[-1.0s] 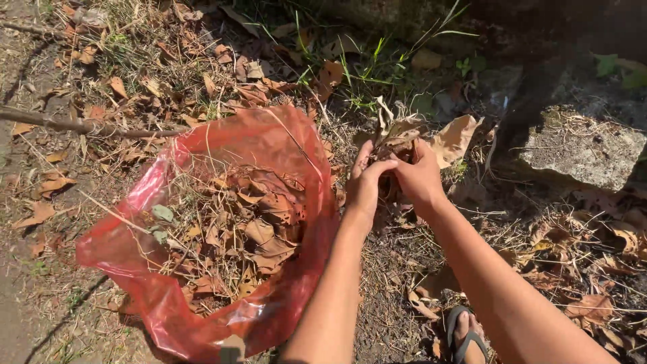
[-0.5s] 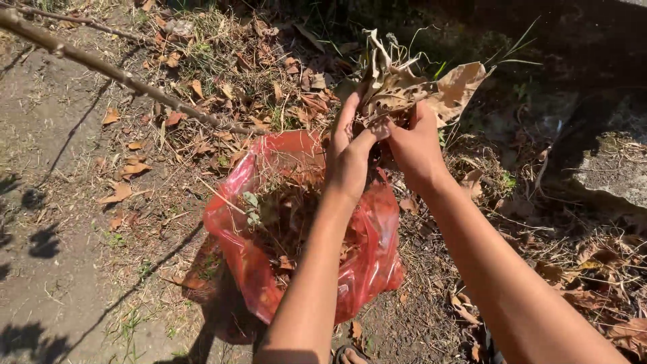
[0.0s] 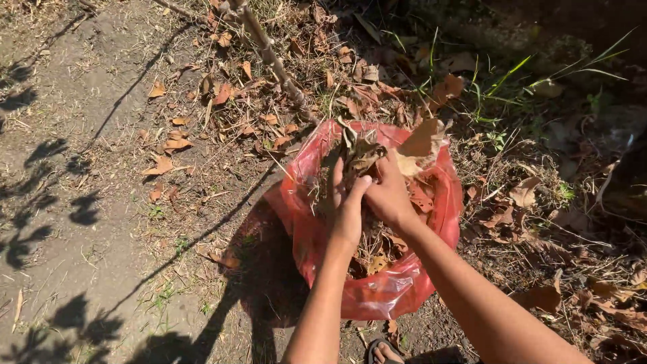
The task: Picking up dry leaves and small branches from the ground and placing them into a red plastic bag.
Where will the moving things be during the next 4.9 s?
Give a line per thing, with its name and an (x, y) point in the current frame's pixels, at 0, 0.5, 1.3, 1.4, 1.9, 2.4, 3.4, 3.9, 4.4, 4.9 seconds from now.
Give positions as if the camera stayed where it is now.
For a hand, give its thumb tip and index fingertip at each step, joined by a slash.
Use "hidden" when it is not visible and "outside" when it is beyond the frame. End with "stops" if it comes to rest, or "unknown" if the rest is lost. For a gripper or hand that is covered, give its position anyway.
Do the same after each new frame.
red plastic bag: (372, 224) (372, 224) (381, 229) (385, 229) (360, 235) hidden hidden hidden outside outside
handful of dry leaves: (376, 157) (357, 234) hidden hidden hidden hidden hidden hidden hidden hidden
left hand: (366, 179)/(344, 157) (357, 254)/(346, 261) (294, 230)/(256, 215) (291, 237)/(269, 224) (181, 274)/(205, 263) unknown
right hand: (359, 176)/(360, 157) (362, 254)/(363, 246) (413, 189)/(449, 136) (427, 197)/(466, 152) (456, 132)/(454, 134) unknown

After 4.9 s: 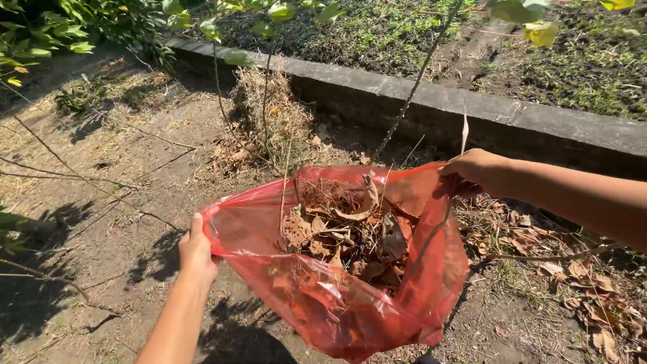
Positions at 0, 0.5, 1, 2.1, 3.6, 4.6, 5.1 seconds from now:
red plastic bag: (344, 255) (322, 217) (297, 210) (305, 228) (297, 235) (303, 235) (302, 239)
left hand: (196, 215)/(214, 213) (225, 167)/(238, 170) (217, 156)/(229, 162) (224, 181)/(240, 182) (219, 189)/(230, 194) (223, 186)/(235, 191) (224, 187)/(236, 192)
right hand: (441, 171)/(441, 183) (420, 180)/(417, 189) (396, 191)/(393, 201) (395, 212)/(391, 220) (391, 215)/(388, 225) (401, 219)/(398, 229) (399, 223)/(397, 232)

